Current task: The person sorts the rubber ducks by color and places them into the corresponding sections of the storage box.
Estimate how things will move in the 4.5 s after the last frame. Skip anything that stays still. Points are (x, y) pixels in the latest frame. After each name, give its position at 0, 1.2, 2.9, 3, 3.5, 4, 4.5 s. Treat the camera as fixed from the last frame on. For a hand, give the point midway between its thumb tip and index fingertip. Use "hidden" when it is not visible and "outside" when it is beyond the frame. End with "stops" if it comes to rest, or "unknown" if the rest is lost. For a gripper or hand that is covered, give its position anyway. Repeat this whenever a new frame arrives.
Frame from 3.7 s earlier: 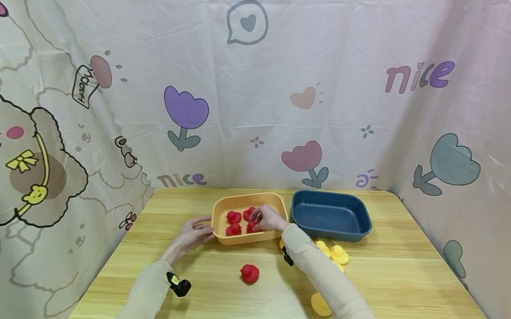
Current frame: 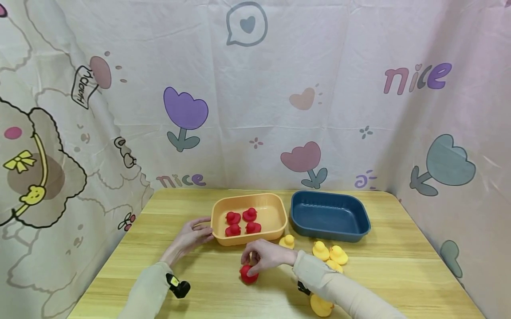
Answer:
red rubber duck: (249, 274) (247, 267) (264, 217) (265, 215) (267, 210) (264, 212) (264, 215)
right hand: (239, 273) (239, 267) (258, 217) (259, 215) (260, 210) (257, 212) (257, 216)

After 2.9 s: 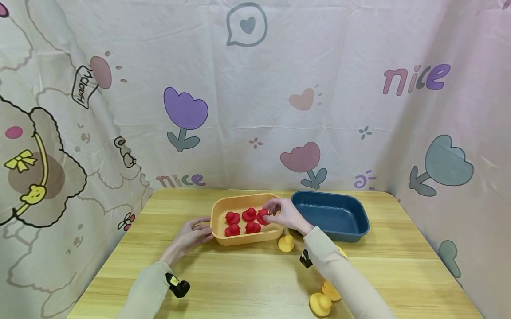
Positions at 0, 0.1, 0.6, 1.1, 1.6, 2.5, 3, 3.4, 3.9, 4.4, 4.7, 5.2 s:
red rubber duck: (252, 228) (252, 228) (252, 228) (252, 228) (252, 228) (252, 228) (252, 228) (252, 228) (252, 228) (252, 228) (252, 228) (250, 217)
red rubber duck: (263, 217) (264, 215) (266, 210) (263, 212) (264, 215) (264, 217) (260, 214) (260, 214) (260, 214) (260, 214) (260, 214) (257, 207)
right hand: (258, 217) (258, 215) (259, 210) (257, 212) (257, 216) (256, 216) (259, 212) (277, 212) (320, 226) (342, 236) stops

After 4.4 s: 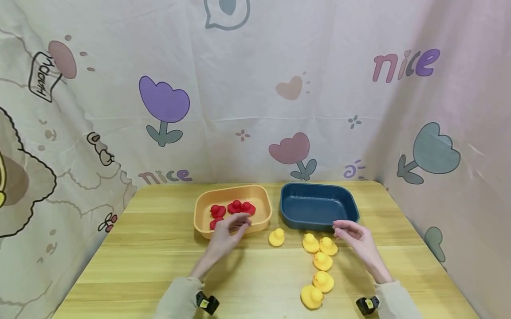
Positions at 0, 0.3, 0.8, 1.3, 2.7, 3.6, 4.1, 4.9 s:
orange plastic tray: (232, 211) (232, 211) (232, 207) (228, 207) (216, 206) stops
dark blue plastic tray: (319, 207) (319, 207) (319, 207) (314, 207) (299, 205) stops
red rubber duck: (240, 224) (240, 224) (238, 215) (235, 213) (222, 213) stops
red rubber duck: (248, 208) (248, 208) (245, 203) (242, 202) (232, 202) stops
yellow rubber duck: (276, 237) (276, 237) (276, 237) (276, 237) (276, 237) (277, 240) (276, 243) (279, 248)
left hand: (245, 223) (266, 226) (276, 209) (272, 204) (259, 206) stops
right hand: (332, 230) (334, 231) (331, 231) (330, 232) (286, 237) (278, 242) (275, 245) (276, 251)

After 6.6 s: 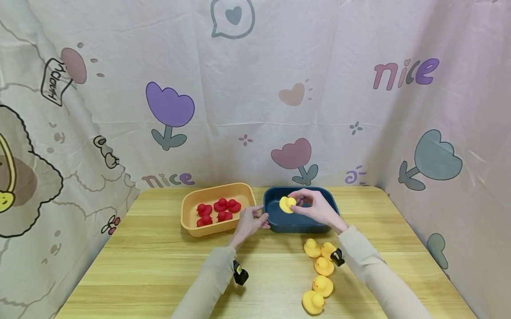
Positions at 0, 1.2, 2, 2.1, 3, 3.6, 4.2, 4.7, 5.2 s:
yellow rubber duck: (287, 205) (280, 195) (280, 206) stops
right hand: (285, 205) (276, 194) (276, 205) (276, 206) (276, 207) (293, 219) (312, 240) (311, 243) (307, 247)

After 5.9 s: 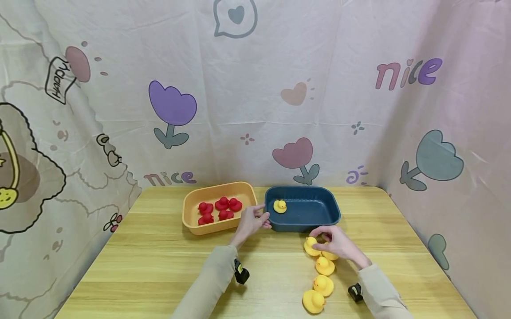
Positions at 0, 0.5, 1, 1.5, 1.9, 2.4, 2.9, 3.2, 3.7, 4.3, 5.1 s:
yellow rubber duck: (312, 246) (309, 234) (300, 214) (289, 211) (286, 215) stops
right hand: (308, 246) (305, 234) (295, 213) (284, 210) (280, 213) (279, 216) (288, 213) (302, 221) (323, 240) (326, 249) (325, 250)

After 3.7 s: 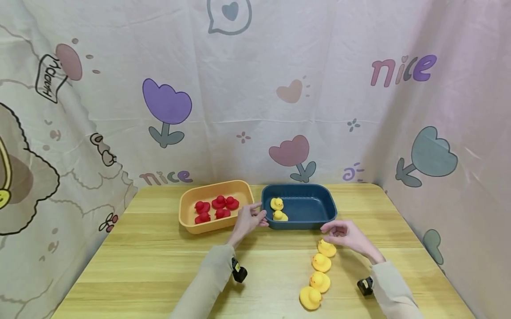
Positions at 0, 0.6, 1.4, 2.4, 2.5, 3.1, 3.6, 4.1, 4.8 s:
yellow rubber duck: (327, 248) (327, 248) (326, 247) (320, 230) (319, 227) (310, 212) (304, 203) (299, 202) (296, 202)
right hand: (320, 238) (323, 246) (322, 247) (317, 229) (316, 227) (305, 211) (299, 202) (294, 200) (291, 201)

